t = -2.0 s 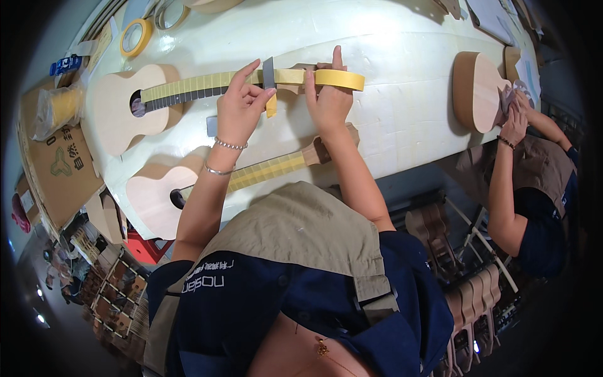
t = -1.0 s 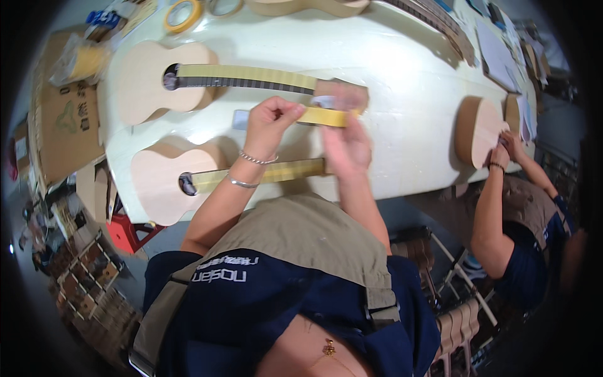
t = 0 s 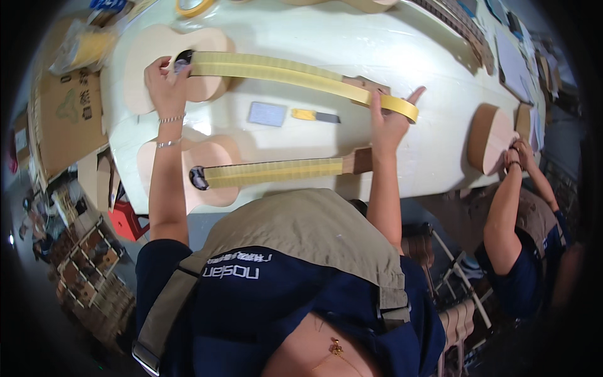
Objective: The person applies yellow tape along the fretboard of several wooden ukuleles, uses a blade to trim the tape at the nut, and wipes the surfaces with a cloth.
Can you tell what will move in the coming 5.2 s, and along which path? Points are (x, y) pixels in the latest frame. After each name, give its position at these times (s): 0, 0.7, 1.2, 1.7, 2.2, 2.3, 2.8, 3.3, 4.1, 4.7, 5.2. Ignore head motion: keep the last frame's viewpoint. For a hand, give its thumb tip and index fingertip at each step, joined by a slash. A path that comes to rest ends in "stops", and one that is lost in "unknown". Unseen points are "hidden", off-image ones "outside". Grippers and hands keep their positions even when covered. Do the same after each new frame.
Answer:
wooden ukulele with fully taped fretboard: (234, 64) (234, 64) (234, 64) (234, 64) (234, 65) (238, 65) (248, 58) (233, 65) (243, 65) (231, 63) (231, 64)
nearly used-up yellow tape roll: (396, 107) (395, 106) (393, 107) (339, 133) (392, 55) stops
blade with yellow taped handle: (316, 116) (323, 101) (328, 89) (329, 82) (306, 118) stops
small gray-blue sanding pad: (267, 114) (267, 114) (267, 114) (267, 114) (267, 114) (267, 114) (236, 113) (257, 85) (289, 46) (243, 101) (251, 102)
left hand: (190, 66)/(167, 57) (339, 129)/(347, 109) (330, 91)/(325, 72) (327, 93)/(326, 69) (340, 82)/(347, 50) (260, 55)/(261, 26) (179, 64)/(171, 47) (185, 65)/(173, 44) (204, 55)/(206, 59) (173, 74)/(174, 68) (170, 173)/(174, 161)
right hand: (375, 96)/(425, 92) (372, 91)/(411, 87) (376, 93)/(400, 84) (320, 123)/(324, 112) (354, 83)/(351, 66) (354, 83)/(354, 69) (252, 124)/(245, 105) (213, 71)/(204, 63) (299, 55)/(295, 46) (255, 111)/(243, 99) (224, 173)/(209, 171)

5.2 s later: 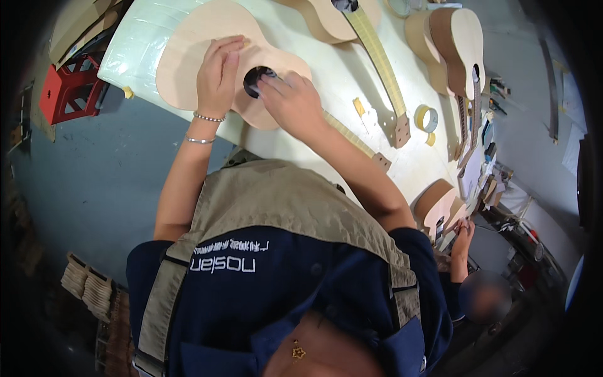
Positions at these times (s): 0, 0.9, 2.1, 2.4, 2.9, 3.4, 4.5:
wooden ukulele with fully taped fretboard: (369, 40) (369, 40) (369, 40) (369, 40) (369, 40) (369, 40) (438, 339)
wooden ukulele with fully taped fretboard: (306, 108) (298, 101) (305, 99) (303, 99) (301, 98) (293, 99) (428, 311)
left hand: (236, 51)/(243, 45) (260, 76)/(259, 77) (130, 87)/(114, 87) (121, 94)/(120, 97) (127, 87)/(114, 86) (320, 1)/outside (484, 174)/(515, 115)
right hand: (269, 99)/(261, 85) (340, 113)/(341, 106) (345, 113)/(347, 110) (346, 113)/(347, 111) (342, 111)/(341, 110) (317, 133)/(300, 125) (488, 238)/(509, 188)

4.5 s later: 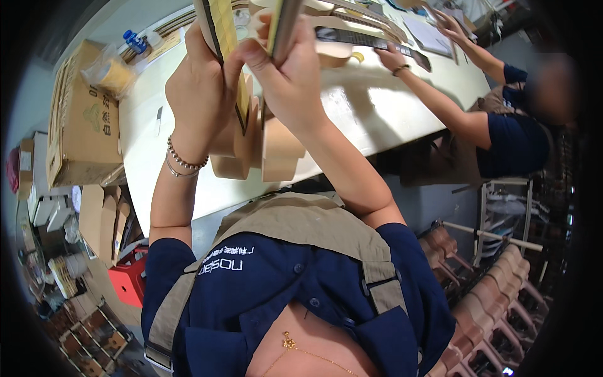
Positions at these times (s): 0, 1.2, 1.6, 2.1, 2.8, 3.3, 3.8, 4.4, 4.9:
wooden ukulele with fully taped fretboard: (236, 99) (432, 278) (392, 285) (391, 284) (417, 281) (417, 281) hidden hidden hidden
wooden ukulele with fully taped fretboard: (278, 104) (443, 283) (409, 285) (407, 281) (435, 274) (435, 274) hidden hidden hidden
wooden ukulele with dark fretboard: hidden (299, 62) (299, 62) (299, 62) (299, 62) (316, 59) (285, 115) (255, 77) (255, 76)
left hand: (242, 46)/(214, 25) (427, 233)/(428, 216) (388, 258)/(396, 243) (383, 256)/(391, 242) (335, 36)/(331, 25) (350, 57)/(331, 69) (351, 131)/(311, 143) (321, 142)/(317, 121) (309, 124)/(300, 98)
right hand: (234, 55)/(266, 20) (401, 255)/(403, 258) (379, 284)/(375, 288) (390, 288)/(387, 292) (352, 226)/(352, 224) (391, 164)/(392, 160) (349, 148)/(349, 118) (322, 107)/(324, 88) (311, 87)/(307, 71)

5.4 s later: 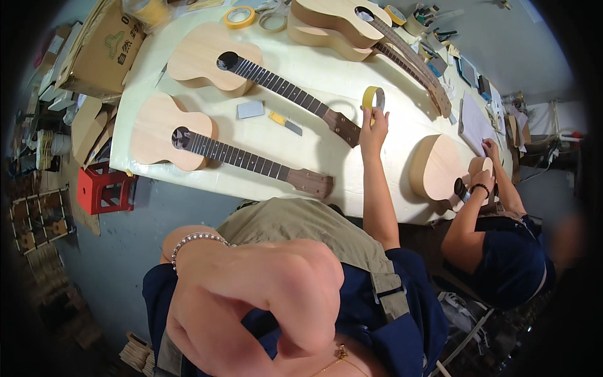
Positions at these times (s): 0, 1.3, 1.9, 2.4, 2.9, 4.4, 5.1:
nearly used-up yellow tape roll: (374, 100) (327, 160) (323, 189) (313, 194) (210, 177) (333, 174) (330, 173)
blade with yellow taped handle: (285, 123) (285, 123) (285, 123) (285, 123) (285, 123) (285, 123) (250, 125)
left hand: outside (249, 157)/(251, 156) (216, 158)/(216, 158) (175, 138)/(173, 135) (165, 155)/(164, 153) (233, 168)/(226, 136) (249, 127)/(245, 121)
right hand: (364, 110)/(363, 112) (325, 170)/(327, 154) (344, 198)/(344, 177) (285, 186)/(281, 175) (187, 184)/(190, 179) (300, 169)/(312, 175) (297, 167)/(308, 173)

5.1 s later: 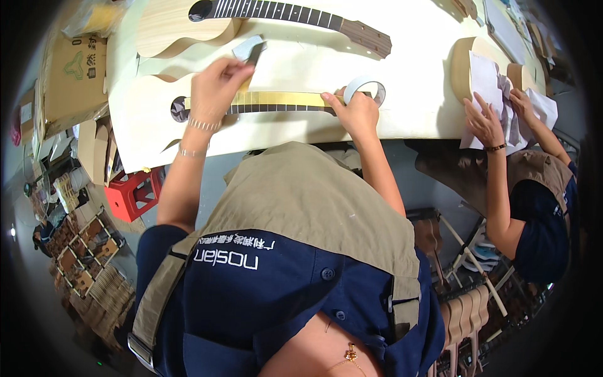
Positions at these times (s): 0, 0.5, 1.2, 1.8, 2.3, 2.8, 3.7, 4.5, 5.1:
nearly used-up yellow tape roll: (365, 94) (365, 91) (386, 137) (347, 100) (379, 103) (331, 72) outside outside outside
thick yellow tape roll: hidden hidden hidden outside outside outside outside outside (278, 46)
blade with yellow taped handle: (251, 66) (243, 108) (271, 82) hidden hidden hidden hidden (252, 103) hidden
left hand: (251, 69)/(243, 64) (245, 111)/(237, 89) (272, 83)/(266, 63) (302, 82)/(315, 87) (330, 87)/(336, 87) (314, 77)/(317, 72) (248, 59)/(241, 51) outside (228, 86)/(232, 44)
right hand: (324, 96)/(339, 100) (326, 95)/(340, 97) (322, 141)/(338, 144) (312, 103)/(309, 104) (372, 99)/(367, 64) (318, 98)/(326, 86) outside (309, 15)/(307, 1) (289, 80)/(273, 75)

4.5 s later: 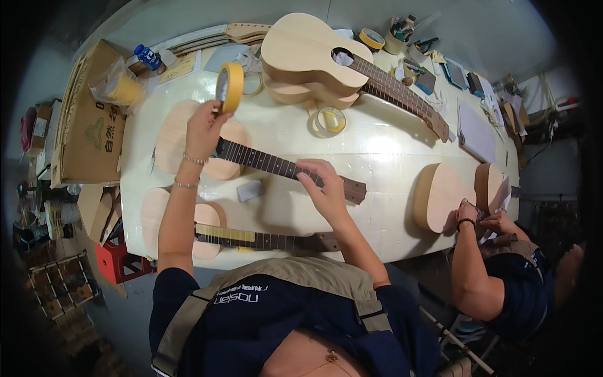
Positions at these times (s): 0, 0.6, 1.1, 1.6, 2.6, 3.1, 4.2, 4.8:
thick yellow tape roll: (229, 89) (276, 238) (283, 265) (309, 258) (305, 269) (318, 250) (314, 277) (352, 241)
left hand: (225, 117)/(225, 107) (245, 264)/(247, 232) (262, 279)/(263, 268) (283, 273)/(286, 255) (271, 273)/(269, 263) (272, 274)/(270, 266) (283, 270)/(280, 269) (243, 226)/(236, 225)
right hand: (300, 178)/(300, 163) (281, 246)/(271, 247) (290, 279)/(289, 252) (326, 281)/(312, 261) (324, 285)/(321, 269) (336, 272)/(327, 258) (331, 283)/(333, 261) (328, 233)/(365, 219)

